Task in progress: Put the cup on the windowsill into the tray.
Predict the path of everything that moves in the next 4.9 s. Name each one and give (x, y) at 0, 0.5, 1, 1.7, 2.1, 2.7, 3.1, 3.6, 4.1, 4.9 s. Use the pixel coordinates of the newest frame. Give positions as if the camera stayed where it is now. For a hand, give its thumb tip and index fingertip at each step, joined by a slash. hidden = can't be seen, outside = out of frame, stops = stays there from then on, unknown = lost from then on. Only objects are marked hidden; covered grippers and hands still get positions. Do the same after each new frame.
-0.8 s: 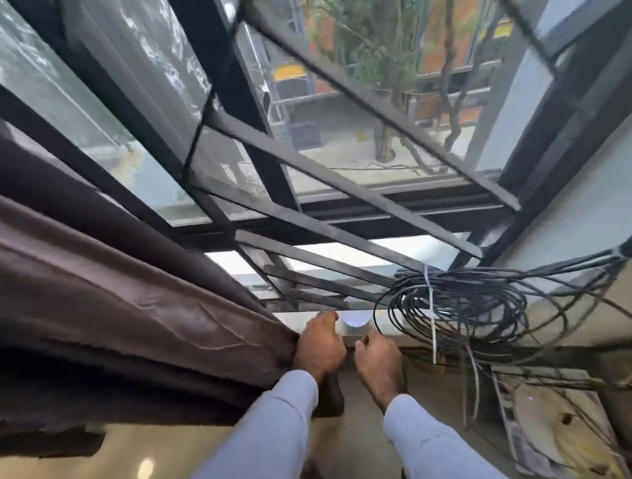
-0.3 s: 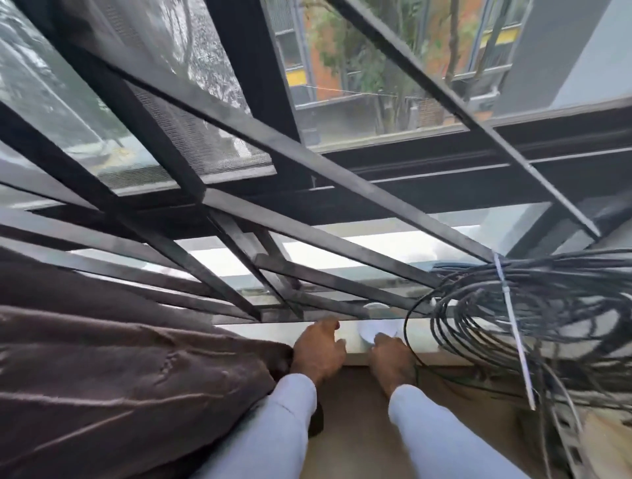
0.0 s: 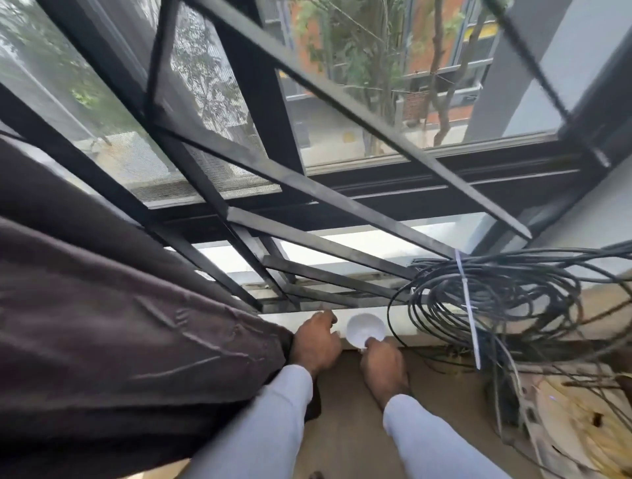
small white cup: (365, 331) (436, 414) outside outside outside outside outside outside stops
left hand: (336, 333)/(334, 323) (357, 409)/(364, 387) outside outside outside outside outside outside outside outside
right hand: (369, 354)/(368, 353) outside/(466, 467) outside outside outside outside outside outside outside outside

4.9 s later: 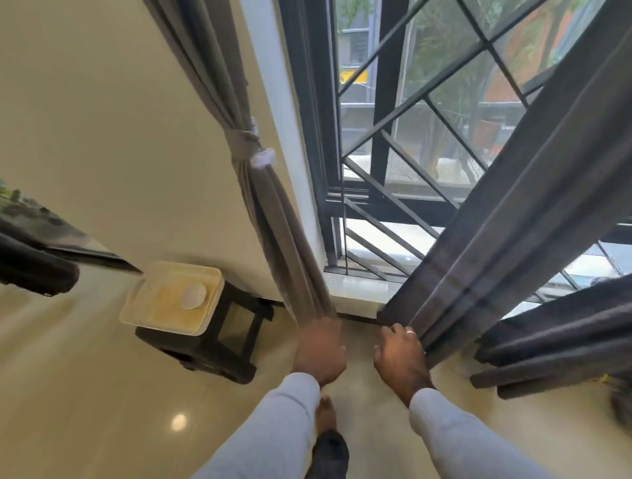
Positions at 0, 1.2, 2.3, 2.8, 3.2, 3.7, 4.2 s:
clear glass cup: hidden (336, 283) (229, 370) (34, 398) (43, 340) (113, 288) (146, 288)
clear glass cup: hidden (395, 292) (303, 358) (108, 360) (108, 320) (139, 284) (154, 288)
left hand: (346, 346)/(341, 325) (337, 289)/(335, 289) (248, 385)/(222, 359) (49, 403)/(36, 389) (53, 346)/(43, 334) (112, 300)/(114, 278) (140, 298)/(149, 277)
right hand: (379, 348)/(384, 342) (389, 299)/(393, 302) (290, 380)/(304, 344) (84, 375)/(112, 346) (82, 329)/(118, 304) (121, 298)/(144, 276) (146, 300)/(160, 280)

